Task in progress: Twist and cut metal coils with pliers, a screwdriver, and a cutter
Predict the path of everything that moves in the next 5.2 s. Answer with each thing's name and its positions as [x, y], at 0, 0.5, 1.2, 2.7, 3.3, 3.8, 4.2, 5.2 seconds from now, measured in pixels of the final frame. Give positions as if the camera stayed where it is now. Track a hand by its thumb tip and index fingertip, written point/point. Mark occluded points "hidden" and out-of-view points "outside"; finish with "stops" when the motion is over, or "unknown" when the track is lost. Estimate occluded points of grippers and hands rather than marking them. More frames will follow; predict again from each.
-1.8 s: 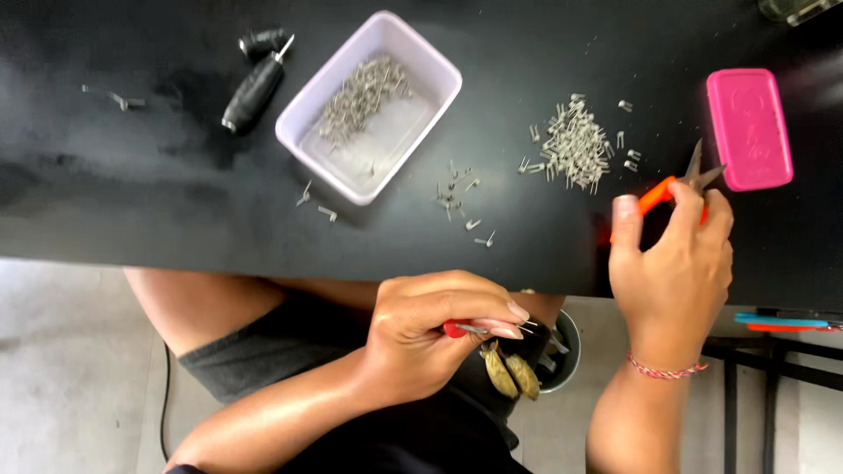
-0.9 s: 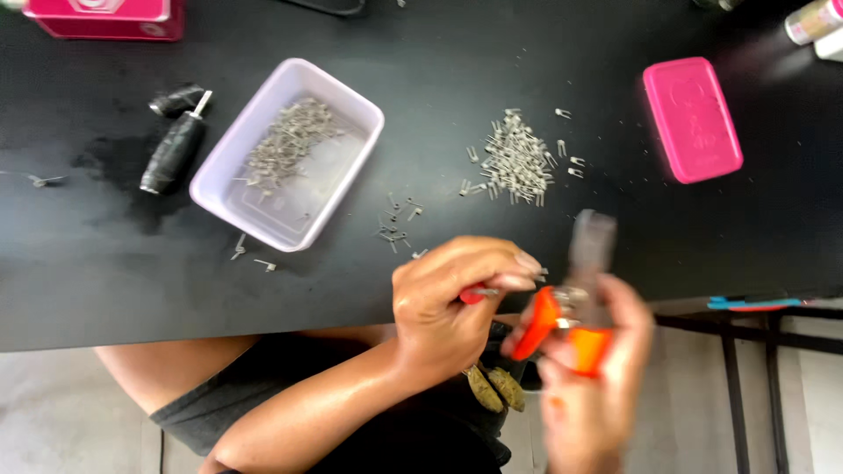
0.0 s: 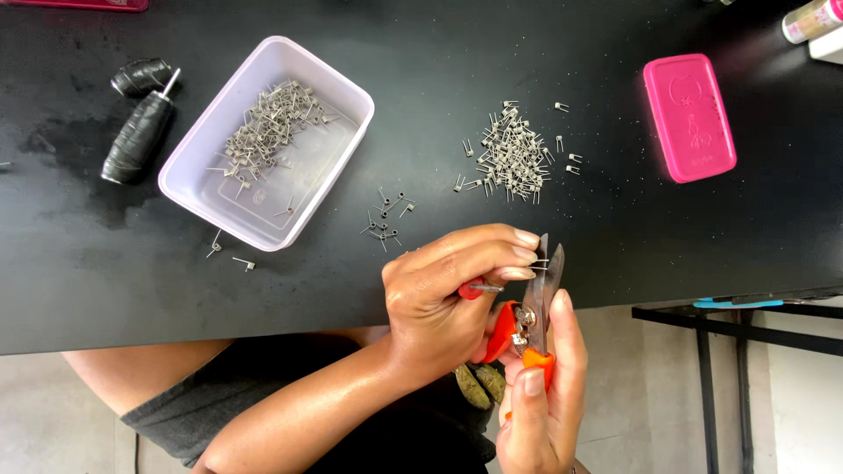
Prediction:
orange-handled cutter: [532, 323] [591, 309] [630, 231] stops
small red and black screwdriver: [472, 288] [447, 286] [378, 320] [402, 401] [403, 414] [398, 418] stops
small metal coil: [537, 265] [505, 269] hidden hidden hidden [466, 246] [477, 250] [466, 207]
left hand: [488, 257]/[527, 266] [497, 269]/[501, 270] [399, 291]/[389, 308] [427, 409]/[435, 402] [424, 425]/[430, 416] [417, 427]/[423, 420] stops
right hand: [531, 372]/[558, 299] [595, 355]/[625, 286] [508, 300]/[497, 283] [436, 294]/[438, 292] [452, 272]/[446, 257] [485, 228]/[460, 226] [498, 227]/[469, 227] [463, 202]/[473, 200]

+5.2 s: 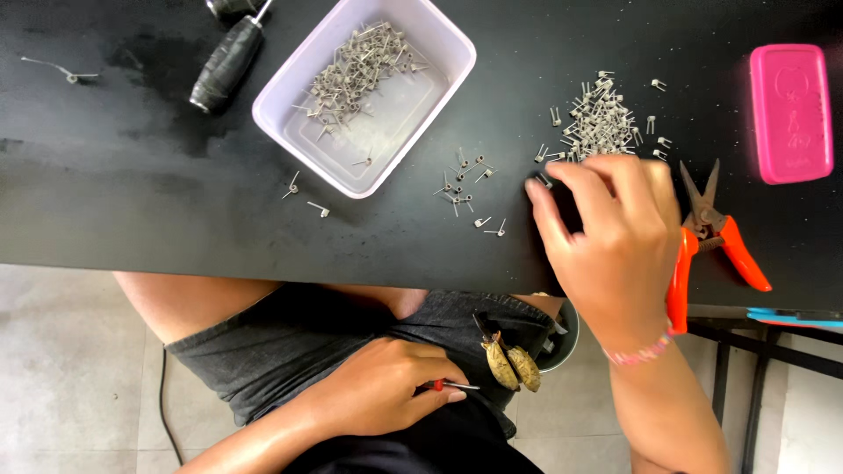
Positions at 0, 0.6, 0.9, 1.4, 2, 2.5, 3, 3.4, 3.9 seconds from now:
small red and black screwdriver: [439, 384] [441, 384] [431, 364] [471, 384] [511, 353] [508, 331] [513, 322] [505, 315] [505, 312]
pliers with yellow wrapped handles: [504, 355] [504, 355] [504, 355] [504, 355] [504, 355] [492, 359] [554, 381] [541, 380] [533, 388]
small metal coil: [544, 179] [542, 158] stops
small metal coil: [499, 232] [503, 224] [535, 324] [540, 378] [506, 352] [505, 332] [509, 324] [501, 317] [500, 315]
left hand: [458, 396]/[465, 390] [462, 395]/[472, 390] [473, 369]/[482, 357] [479, 390]/[493, 374] [497, 352]/[506, 346] [489, 322]/[492, 349] [495, 326]/[504, 323] [483, 325]/[494, 319] [482, 319]/[488, 297]
right hand: [541, 173]/[555, 172] [511, 224]/[514, 226] [543, 333]/[538, 326] [533, 387]/[566, 376] [523, 349]/[538, 330] [484, 370]/[495, 346] [567, 394]/[587, 371] [546, 390]/[575, 384] [531, 398]/[562, 399]

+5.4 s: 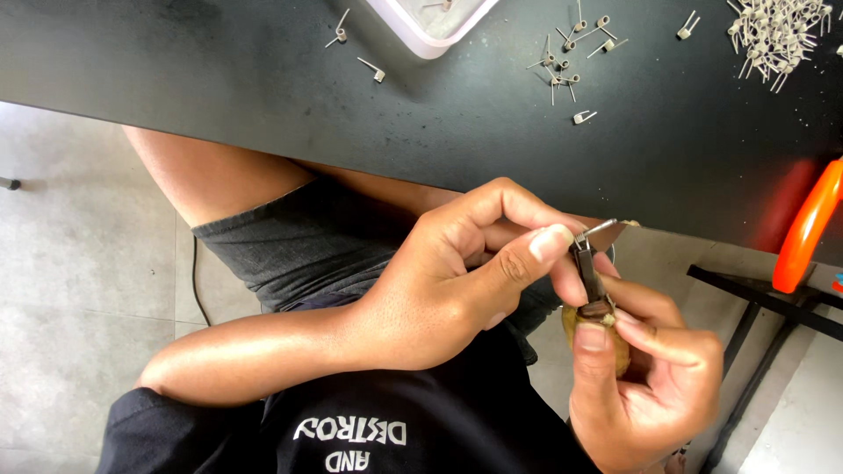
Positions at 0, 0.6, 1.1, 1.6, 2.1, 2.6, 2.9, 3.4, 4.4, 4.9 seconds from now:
small red and black screwdriver: [595, 229] [598, 234] [595, 234] [600, 227] [600, 231] [597, 239] [520, 249] [509, 232] [573, 269] [538, 268]
pliers with yellow wrapped handles: [595, 319] [595, 323] [588, 312] [606, 326] [602, 342] [590, 347] [588, 351] [600, 347] [608, 346] [611, 334]
small metal coil: [580, 240] [581, 243] [582, 244] [586, 230] [586, 234] [584, 239] [580, 240] [571, 241] [587, 270] [568, 254]
left hand: [555, 240]/[567, 250] [556, 243]/[570, 249] [557, 246]/[569, 247] [580, 227]/[574, 212] [576, 230]/[583, 211] [573, 235]/[580, 217] [555, 253]/[583, 234] [563, 242]/[568, 219] [575, 288]/[567, 255] [545, 247]/[578, 265]
right hand: [592, 326]/[630, 332] [607, 341]/[636, 334] [599, 333]/[629, 333] [595, 330]/[632, 342] [592, 344]/[633, 356] [587, 351]/[630, 359] [590, 360]/[632, 363] [589, 351]/[631, 365] [604, 350]/[641, 348] [596, 333]/[634, 336]

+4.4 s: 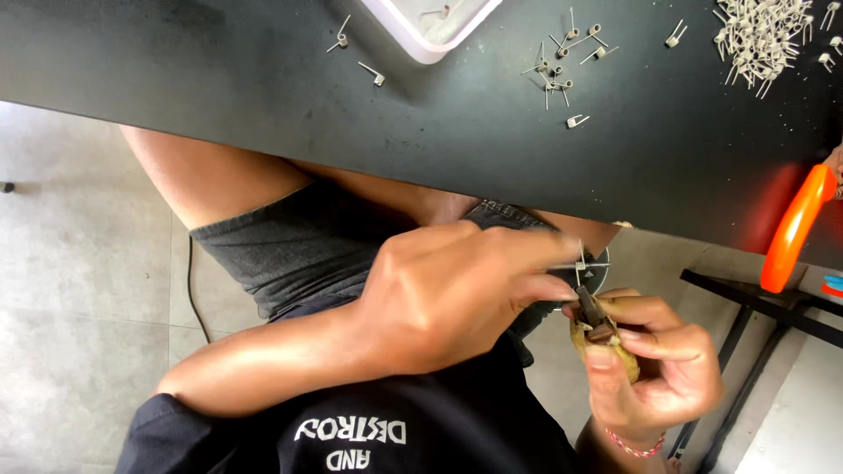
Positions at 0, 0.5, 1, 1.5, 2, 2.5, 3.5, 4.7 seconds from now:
small red and black screwdriver: [566, 266] [533, 267] [527, 263] [578, 247] [527, 240] [597, 252] [605, 264] [581, 361]
pliers with yellow wrapped handles: [599, 334] [595, 319] [597, 327] [597, 316] [593, 319] [597, 323] [602, 340] [589, 378]
small metal coil: [580, 266] [563, 254] [569, 251] [575, 248] [569, 248] [581, 253] [594, 265] [590, 393]
left hand: [568, 285]/[560, 252] [540, 246]/[572, 264] [549, 276]/[576, 251] [553, 245]/[560, 225] [563, 254]/[568, 234] [572, 274]/[570, 249] [579, 262]/[573, 254] [563, 368]/[566, 355]
right hand: [597, 347]/[634, 346] [589, 331]/[626, 333] [594, 343]/[629, 341] [595, 331]/[628, 330] [587, 329]/[622, 336] [594, 336]/[629, 339] [596, 352]/[635, 356] [604, 400]/[587, 388]

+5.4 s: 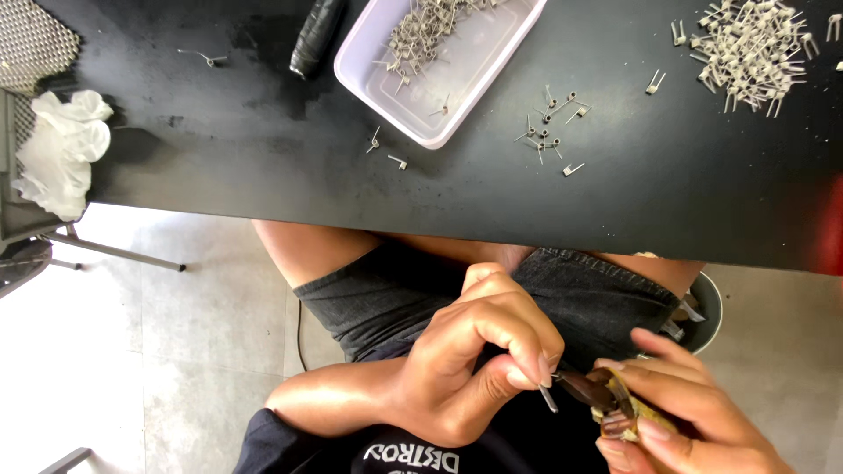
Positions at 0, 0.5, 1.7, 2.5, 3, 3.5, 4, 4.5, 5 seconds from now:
small red and black screwdriver: [547, 395] [563, 385] [499, 308] [503, 305] [500, 303] [571, 312] [491, 375] [502, 380] [503, 363]
pliers with yellow wrapped handles: [616, 413] [646, 410] [626, 385] [620, 382] [627, 379] [619, 389] [679, 413] outside outside
small metal coil: [553, 378] hidden hidden hidden hidden hidden [507, 425] hidden hidden
left hand: [520, 362]/[532, 371] [540, 369]/[557, 369] [543, 316]/[527, 324] [546, 302]/[541, 312] [541, 301]/[545, 309] [547, 312]/[540, 324] [508, 413]/[550, 389] [517, 431]/[516, 399] [532, 413]/[559, 410]
right hand: [616, 439]/[631, 411] [653, 430]/[657, 405] [631, 406]/[669, 398] [619, 403]/[661, 394] [627, 401]/[675, 392] [633, 398]/[660, 385] [722, 403]/[717, 355] [552, 459]/outside [578, 439]/outside

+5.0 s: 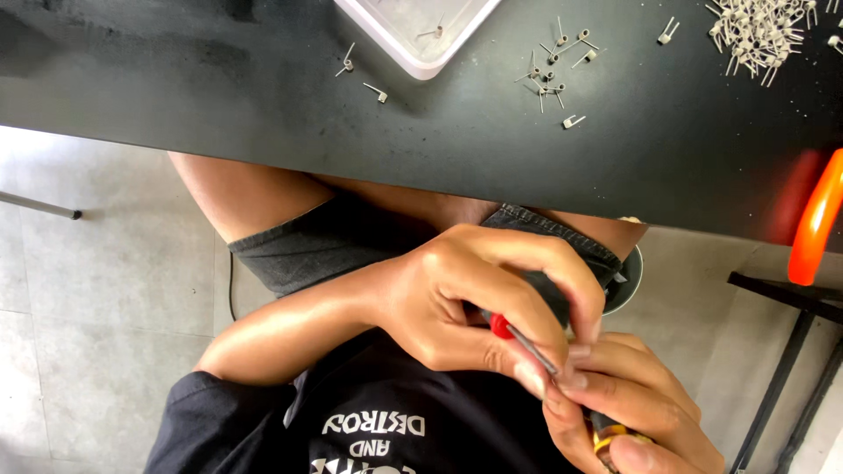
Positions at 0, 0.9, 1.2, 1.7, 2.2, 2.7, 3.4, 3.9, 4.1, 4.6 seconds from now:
small red and black screwdriver: [503, 325] [499, 316] [495, 310] [489, 313] [484, 322] [513, 263] [460, 281] [480, 272] stops
pliers with yellow wrapped handles: [611, 437] [622, 411] [622, 395] [620, 385] [616, 380] [546, 295] [537, 285] stops
small metal coil: hidden [544, 381] [547, 360] [540, 360] hidden hidden [554, 143] [554, 143] [554, 143] [577, 167]
left hand: [538, 380]/[564, 375] [533, 360]/[556, 368] [519, 357]/[566, 348] [518, 351]/[560, 350] [545, 350]/[563, 344] [555, 251]/[583, 249] [514, 295]/[538, 281] [503, 281]/[509, 283] [503, 282]/[509, 280] [504, 286]/[517, 280]
right hand: [554, 396]/[618, 441] [562, 398]/[612, 377] [568, 385]/[613, 365] [558, 376]/[608, 355] [522, 361]/[602, 358] [531, 292]/[540, 285] [597, 172]/[583, 159] [588, 166]/[574, 154] [587, 155]/[573, 141] [578, 185]/[600, 174]

